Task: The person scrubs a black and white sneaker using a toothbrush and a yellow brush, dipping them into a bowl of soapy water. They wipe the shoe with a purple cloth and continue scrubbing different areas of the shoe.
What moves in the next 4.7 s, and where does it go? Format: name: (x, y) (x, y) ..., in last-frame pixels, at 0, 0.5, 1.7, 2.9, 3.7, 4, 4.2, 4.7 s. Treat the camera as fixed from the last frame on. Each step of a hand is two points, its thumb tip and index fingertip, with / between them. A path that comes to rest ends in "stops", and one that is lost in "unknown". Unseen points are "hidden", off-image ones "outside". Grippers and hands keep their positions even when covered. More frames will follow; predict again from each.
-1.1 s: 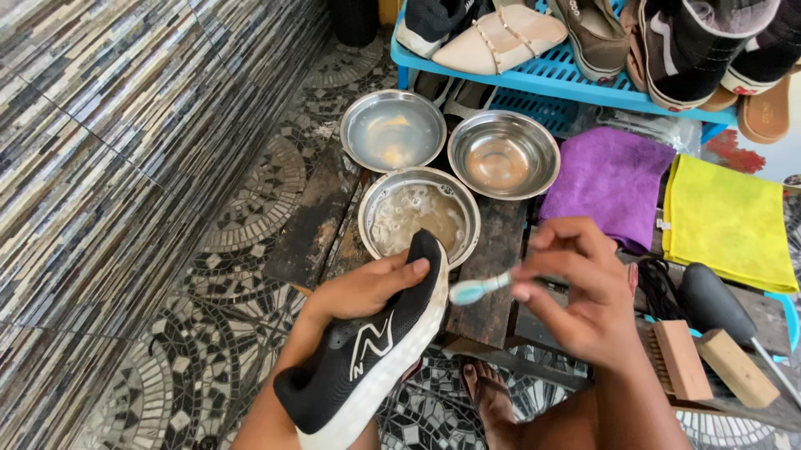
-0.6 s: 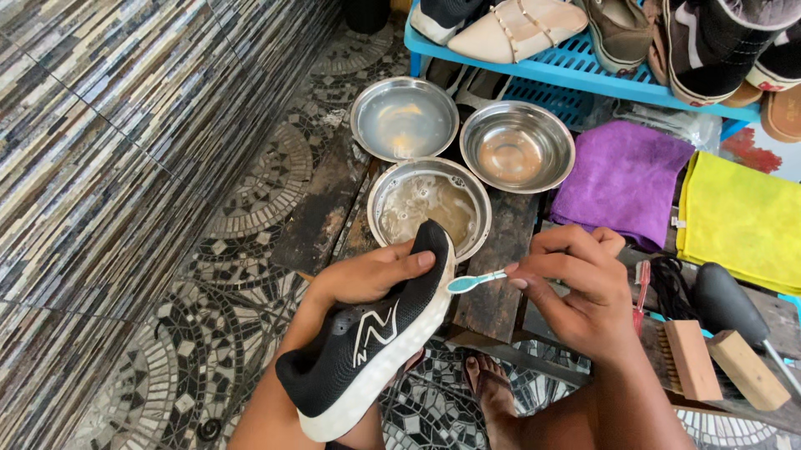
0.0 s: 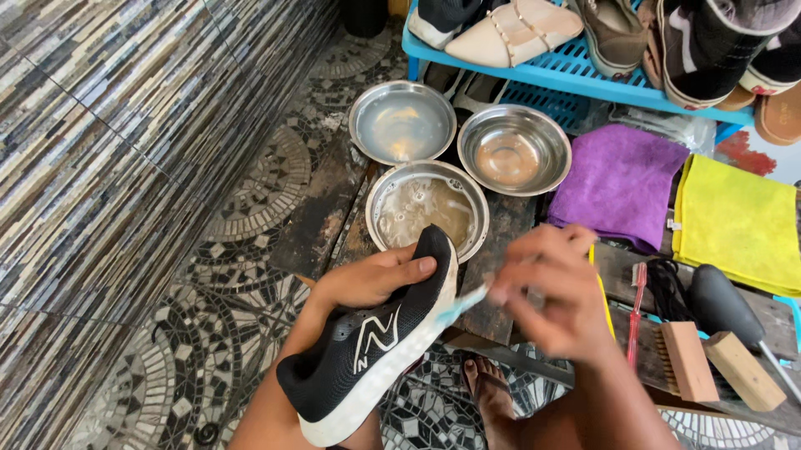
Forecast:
black and white sneaker: (376, 342) (373, 346) (381, 363) (377, 365) (374, 347) stops
white and teal toothbrush: (479, 294) (499, 258) (501, 248) (492, 309) (496, 286) (491, 289) (480, 304) (464, 326)
left hand: (424, 271)/(450, 262) (425, 274)/(453, 261) (435, 308)/(466, 292) (434, 304)/(463, 290) (431, 273)/(455, 262) stops
right hand: (490, 293)/(492, 298) (509, 259)/(514, 254) (506, 250)/(514, 246) (494, 310)/(507, 301) (505, 285)/(517, 279) (498, 289)/(511, 281) (487, 302)/(503, 291) (473, 327)/(488, 312)

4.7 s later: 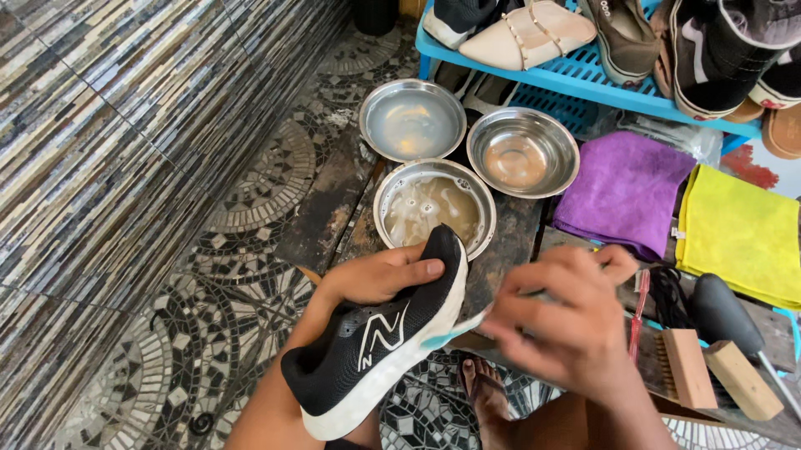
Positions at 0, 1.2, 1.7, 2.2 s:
white and teal toothbrush: (472, 324) (478, 313) (501, 291) (482, 308)
right hand: (480, 325)/(496, 310) (509, 313)/(501, 308) (522, 284)/(529, 285) (507, 302)/(504, 302)

